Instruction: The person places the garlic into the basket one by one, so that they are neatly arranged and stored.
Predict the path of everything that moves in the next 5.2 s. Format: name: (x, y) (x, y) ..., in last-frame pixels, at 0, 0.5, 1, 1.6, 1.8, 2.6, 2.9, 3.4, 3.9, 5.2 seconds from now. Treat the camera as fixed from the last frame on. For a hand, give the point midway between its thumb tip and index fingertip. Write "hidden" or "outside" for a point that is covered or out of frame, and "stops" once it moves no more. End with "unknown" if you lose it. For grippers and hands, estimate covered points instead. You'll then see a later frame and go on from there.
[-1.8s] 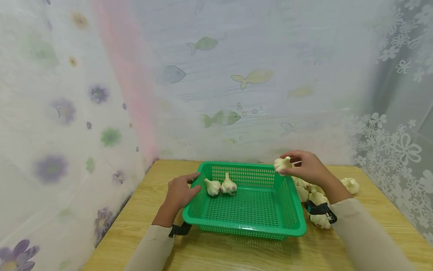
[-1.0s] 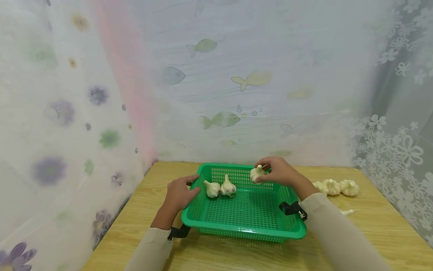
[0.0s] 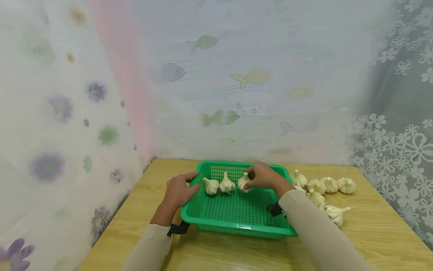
right hand: (242, 183) (243, 187) (243, 187) (244, 191) (244, 191) (243, 187) (247, 192) (249, 179) (262, 170) (327, 185)

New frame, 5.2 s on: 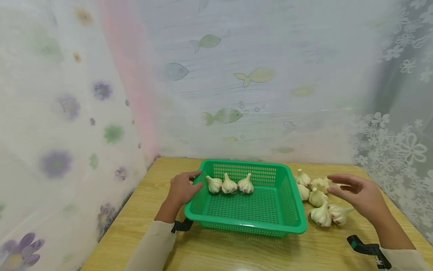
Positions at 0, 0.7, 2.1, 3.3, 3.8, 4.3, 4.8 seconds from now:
long-stemmed white garlic bulb: (339, 215) (339, 215) (338, 211) (339, 208) (344, 200) (334, 181) (314, 171)
right hand: (327, 182) (345, 195) (335, 208) (337, 207) (341, 203) (331, 184) (312, 167)

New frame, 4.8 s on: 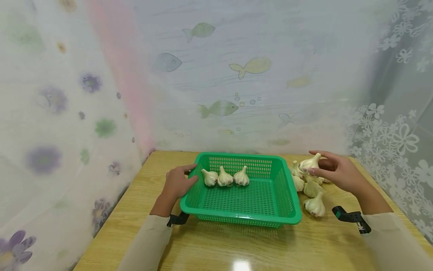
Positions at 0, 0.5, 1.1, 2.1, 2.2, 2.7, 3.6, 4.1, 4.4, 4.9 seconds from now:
long-stemmed white garlic bulb: (309, 165) (291, 158) (270, 159) (257, 175) (257, 177) stops
right hand: (307, 161) (287, 154) (267, 161) (255, 172) (255, 173) (254, 172) (254, 176) (258, 177) stops

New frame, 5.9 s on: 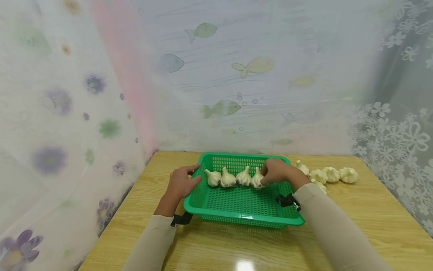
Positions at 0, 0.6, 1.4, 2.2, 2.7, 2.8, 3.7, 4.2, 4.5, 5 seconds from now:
right hand: (265, 180) (264, 180) (264, 177) (285, 161) (303, 172) (306, 174) (325, 196) (322, 202) (321, 203) (319, 205)

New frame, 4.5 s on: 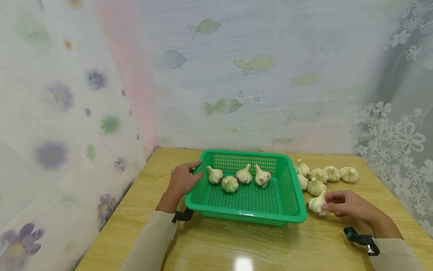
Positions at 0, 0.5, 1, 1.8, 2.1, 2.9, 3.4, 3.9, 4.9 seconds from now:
plump white garlic bulb: (317, 205) (317, 204) (320, 202) (316, 185) (311, 177) (272, 174) (257, 187) (242, 196) (224, 197)
right hand: (321, 202) (319, 203) (323, 201) (317, 183) (310, 174) (270, 173) (254, 187) (245, 196) (225, 197)

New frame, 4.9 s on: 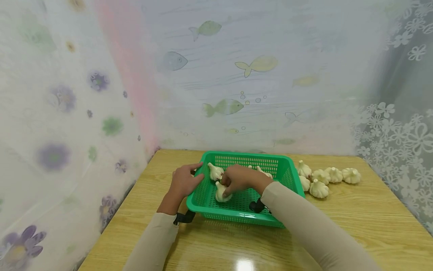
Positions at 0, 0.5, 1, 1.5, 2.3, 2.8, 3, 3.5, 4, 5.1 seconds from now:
plump white garlic bulb: (223, 193) (217, 190) (217, 188) (217, 188) (215, 183) stops
right hand: (224, 194) (215, 188) (216, 185) (216, 181) (222, 167) (239, 164) (246, 162) (261, 154) (291, 160) (305, 177)

